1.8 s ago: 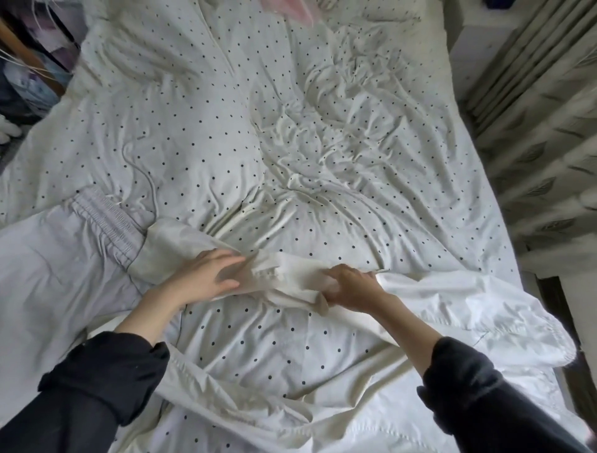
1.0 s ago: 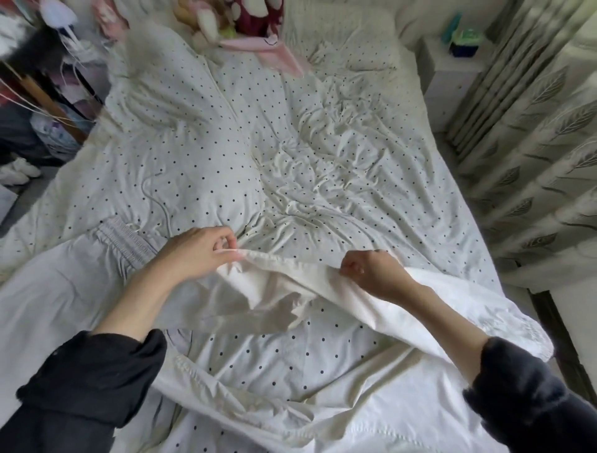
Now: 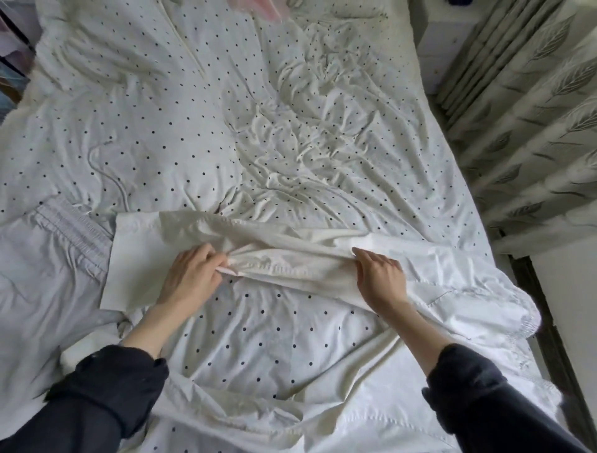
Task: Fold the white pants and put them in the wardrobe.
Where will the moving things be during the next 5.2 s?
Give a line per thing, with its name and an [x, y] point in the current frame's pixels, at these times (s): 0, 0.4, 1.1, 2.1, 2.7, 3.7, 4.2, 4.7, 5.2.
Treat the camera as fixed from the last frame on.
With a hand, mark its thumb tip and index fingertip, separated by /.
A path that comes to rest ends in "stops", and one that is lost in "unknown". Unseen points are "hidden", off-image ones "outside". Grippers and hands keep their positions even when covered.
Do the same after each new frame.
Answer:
white pants: [387, 322] [379, 324] [383, 315] [365, 334] [349, 350] [280, 370] [283, 352] [296, 352] [329, 341]
left hand: [209, 278]/[219, 268] [247, 267]/[248, 259] [286, 266]/[281, 236] [309, 375]/[295, 366] [240, 431]/[216, 388] [115, 357]/[101, 352] [147, 452]/[144, 447] [219, 436]/[234, 411] [432, 449]/[434, 399]
right hand: [359, 259]/[353, 249] [333, 256]/[327, 251] [345, 243]/[354, 222] [385, 444]/[405, 397] [323, 445]/[328, 390] outside outside [372, 448]/[383, 422] [537, 403]/[520, 413]

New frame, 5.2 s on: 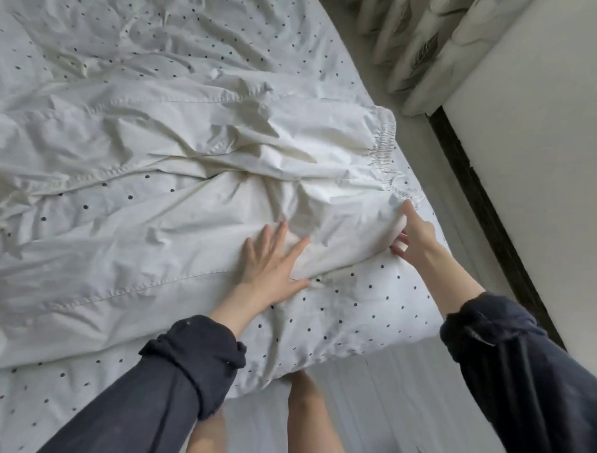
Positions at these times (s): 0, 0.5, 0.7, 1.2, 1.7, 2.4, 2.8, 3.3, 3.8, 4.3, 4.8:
white pants: [168, 205] [208, 228] [203, 234] [206, 151] [240, 152] [211, 129] [183, 152] [47, 146] [121, 135] [112, 128] [118, 137]
left hand: [308, 277]/[306, 233] [287, 300]/[306, 277] [270, 283]/[273, 286] [243, 83]/[234, 88] [259, 98]/[249, 102] [173, 206]/[145, 178] [97, 267]/[92, 256] outside outside outside outside
right hand: [400, 201]/[393, 219] [449, 253]/[452, 257] [467, 239]/[462, 247] [464, 122]/[460, 147] [346, 145]/[356, 136] [217, 144]/[208, 107] [169, 194]/[125, 165] [39, 130]/[53, 136] [79, 84]/[93, 93] [72, 63]/[81, 73] [54, 198]/[47, 168]

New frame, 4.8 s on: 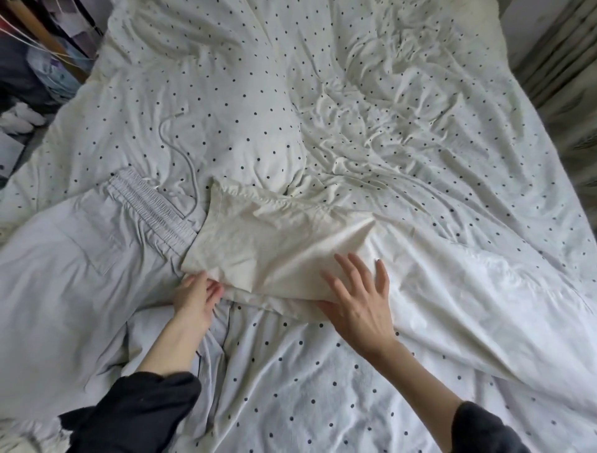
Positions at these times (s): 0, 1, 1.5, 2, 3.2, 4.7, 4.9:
white pants: [401, 276] [386, 283] [360, 282] [374, 278] [455, 311] [445, 303] [445, 305]
left hand: [210, 274]/[215, 271] [187, 267]/[197, 282] [195, 274]/[189, 274] [182, 254]/[186, 241] [291, 310]/[312, 270] [337, 246]/[339, 216] [341, 245]/[344, 218]
right hand: [326, 307]/[332, 279] [294, 278]/[300, 247] [260, 284]/[271, 241] [284, 250]/[293, 218] [394, 233]/[416, 206] [392, 246]/[387, 251] [398, 258]/[404, 246]

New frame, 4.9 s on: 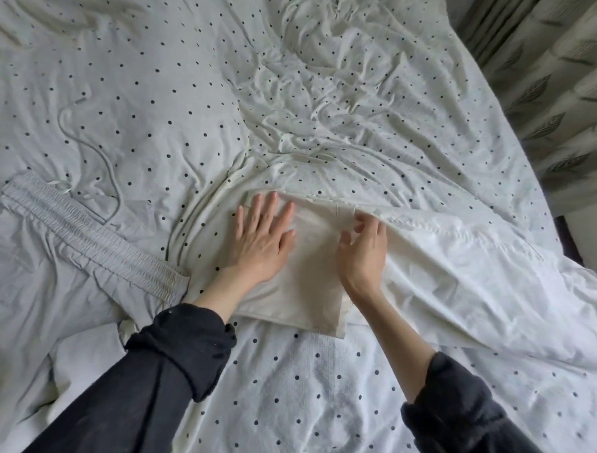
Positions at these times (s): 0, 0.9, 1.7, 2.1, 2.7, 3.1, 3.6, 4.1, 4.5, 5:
white pants: [401, 276] [398, 267] [404, 278] [547, 309] [527, 295] [509, 296] [516, 292] [528, 280] [533, 290] [498, 287]
left hand: [289, 228]/[289, 197] [288, 242]/[287, 210] [236, 249]/[243, 248] [456, 245]/[426, 214] [411, 296]/[402, 256] [387, 281]/[378, 251] [375, 253]/[382, 245] [460, 204]/[474, 190] [490, 288]/[496, 253] [412, 267]/[406, 249]
right hand: [349, 234]/[356, 219] [305, 227]/[308, 200] [297, 259]/[299, 233] [511, 233]/[463, 223] [422, 267]/[428, 230] [422, 276]/[425, 243] [430, 295]/[434, 262] [460, 252]/[443, 235] [572, 264]/[565, 239] [494, 290]/[487, 269]

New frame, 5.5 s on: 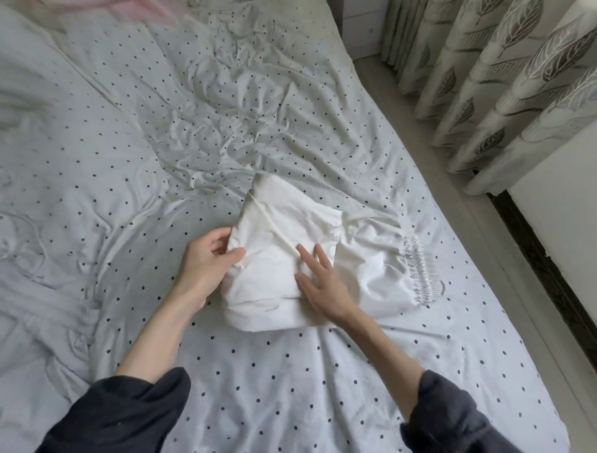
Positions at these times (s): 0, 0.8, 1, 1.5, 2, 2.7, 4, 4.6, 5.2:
white pants: [317, 262] [315, 260] [317, 259] [316, 260] [357, 249] hidden hidden hidden hidden
left hand: [244, 250]/[242, 228] [343, 286]/[345, 256] [320, 269]/[325, 256] [276, 253]/[279, 250] [309, 230]/[311, 225] unknown
right hand: [296, 272]/[296, 243] [362, 262]/[363, 243] [361, 261]/[360, 259] [362, 252]/[364, 254] [431, 253]/[415, 252] unknown

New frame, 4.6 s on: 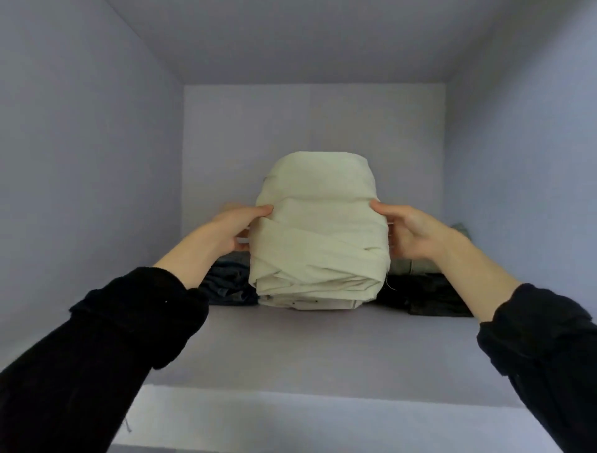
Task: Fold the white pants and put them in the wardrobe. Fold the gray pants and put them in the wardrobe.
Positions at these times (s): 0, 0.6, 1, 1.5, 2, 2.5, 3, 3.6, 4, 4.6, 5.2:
white pants: [319, 224] [318, 261] [324, 258] [324, 258] hidden hidden hidden hidden hidden hidden hidden
left hand: [276, 209]/[268, 218] [311, 252]/[311, 246] [290, 235]/[287, 218] [50, 264]/[67, 236] unknown
right hand: [367, 207]/[365, 221] [322, 251]/[324, 247] [325, 232]/[323, 225] [143, 228]/[135, 222] unknown

